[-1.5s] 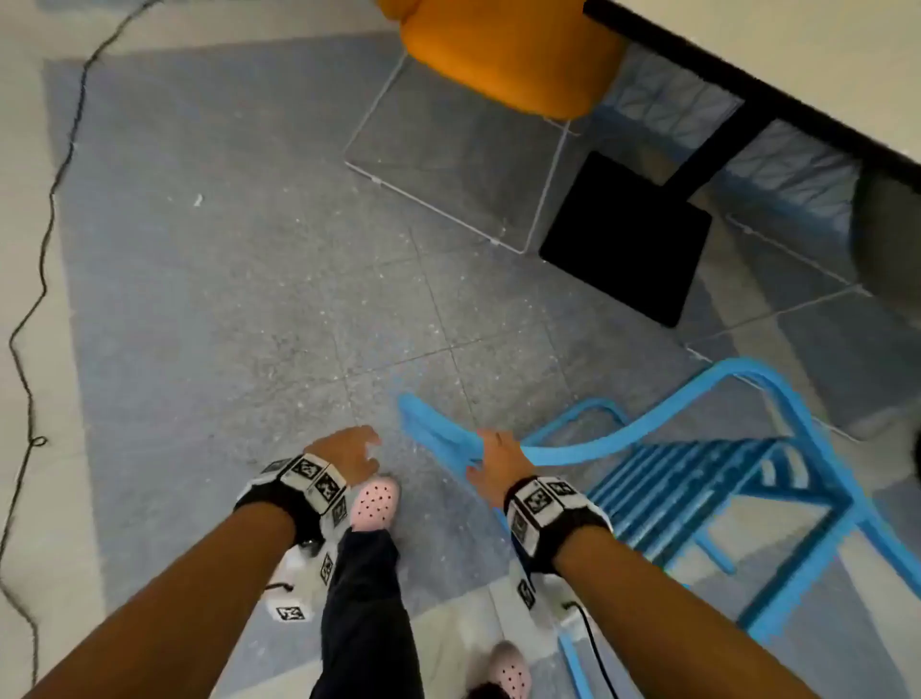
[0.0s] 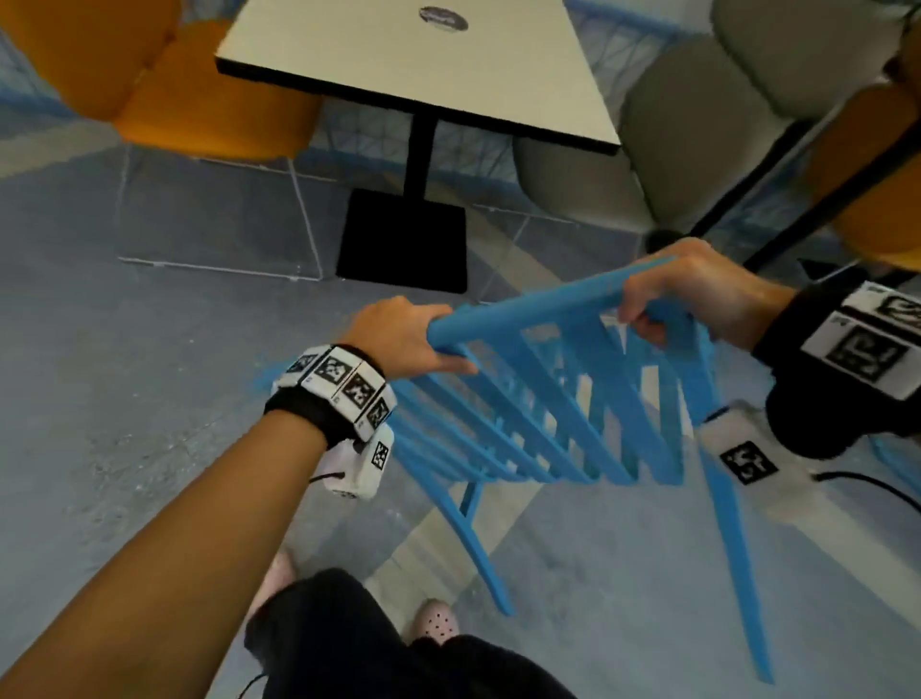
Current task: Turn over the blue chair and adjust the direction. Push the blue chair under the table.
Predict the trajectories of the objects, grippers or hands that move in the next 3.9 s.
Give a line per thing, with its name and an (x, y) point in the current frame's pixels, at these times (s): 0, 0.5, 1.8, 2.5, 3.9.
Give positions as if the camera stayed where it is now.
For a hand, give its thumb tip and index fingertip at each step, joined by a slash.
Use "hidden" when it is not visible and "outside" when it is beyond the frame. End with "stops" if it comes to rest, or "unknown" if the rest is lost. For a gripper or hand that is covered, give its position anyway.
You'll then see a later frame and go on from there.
blue slatted armchair: (554, 411) (686, 487) outside (594, 546) (431, 235)
left hand: (479, 367)/(440, 348) (580, 484)/(521, 440) (634, 645)/(627, 614) (424, 667)/(422, 635) (364, 285)/(328, 278)
right hand: (611, 316)/(650, 330) outside outside outside (533, 307)/(545, 306)

